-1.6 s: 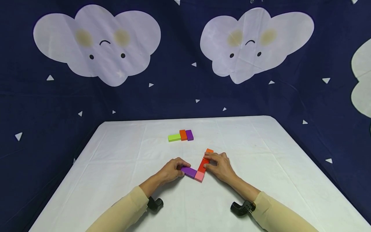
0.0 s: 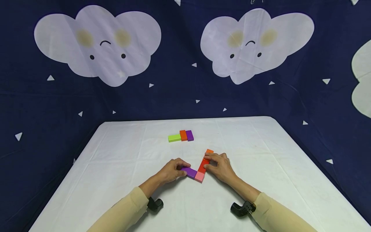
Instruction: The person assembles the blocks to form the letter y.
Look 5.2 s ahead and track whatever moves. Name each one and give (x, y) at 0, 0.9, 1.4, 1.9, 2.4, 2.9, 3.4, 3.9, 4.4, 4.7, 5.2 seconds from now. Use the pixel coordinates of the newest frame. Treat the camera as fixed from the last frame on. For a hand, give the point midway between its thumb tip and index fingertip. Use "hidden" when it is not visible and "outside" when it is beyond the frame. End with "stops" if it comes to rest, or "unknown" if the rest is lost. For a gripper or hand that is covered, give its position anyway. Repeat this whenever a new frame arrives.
lime green block: (174, 138) (174, 138) (174, 138) (174, 138) (176, 138) (176, 137) (175, 138) (172, 138) (173, 142) (173, 147) (173, 159)
left hand: (188, 171) (188, 168) (178, 145) (171, 135) (173, 135) (174, 138) (174, 138) (171, 138) (170, 142) (171, 147) (171, 159)

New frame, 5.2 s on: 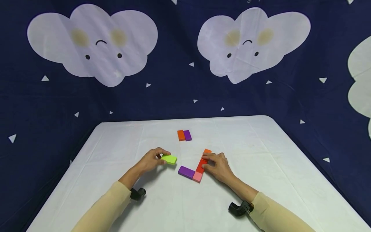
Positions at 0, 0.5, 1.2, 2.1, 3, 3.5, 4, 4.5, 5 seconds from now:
lime green block: (170, 159) (171, 165) stops
left hand: (168, 159) (170, 165) (171, 166) (172, 166) (172, 166) (173, 166) (172, 165) (171, 149) (175, 136)

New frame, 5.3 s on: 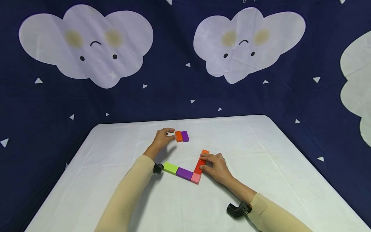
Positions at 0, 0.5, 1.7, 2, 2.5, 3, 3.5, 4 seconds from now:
orange block: (179, 136) (179, 136) (177, 136) (176, 137) (173, 137) (177, 143) (183, 169) (187, 193)
left hand: (175, 134) (177, 134) (176, 136) (176, 137) (173, 137) (177, 143) (184, 169) (188, 192)

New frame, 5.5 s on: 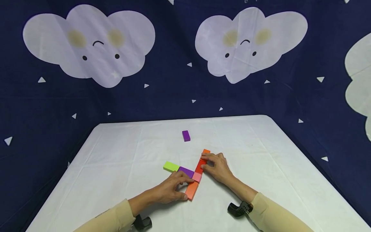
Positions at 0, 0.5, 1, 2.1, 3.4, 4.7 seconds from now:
left hand: (192, 190) (191, 189) (191, 190) (183, 145) (186, 133) (185, 132)

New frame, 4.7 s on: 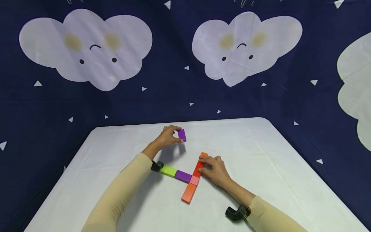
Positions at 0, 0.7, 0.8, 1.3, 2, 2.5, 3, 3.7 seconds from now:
purple block: (182, 135) (181, 167) (179, 175) (176, 210) (177, 215) (178, 213) stops
left hand: (183, 135) (181, 168) (180, 176) (177, 210) (178, 215) (177, 212) stops

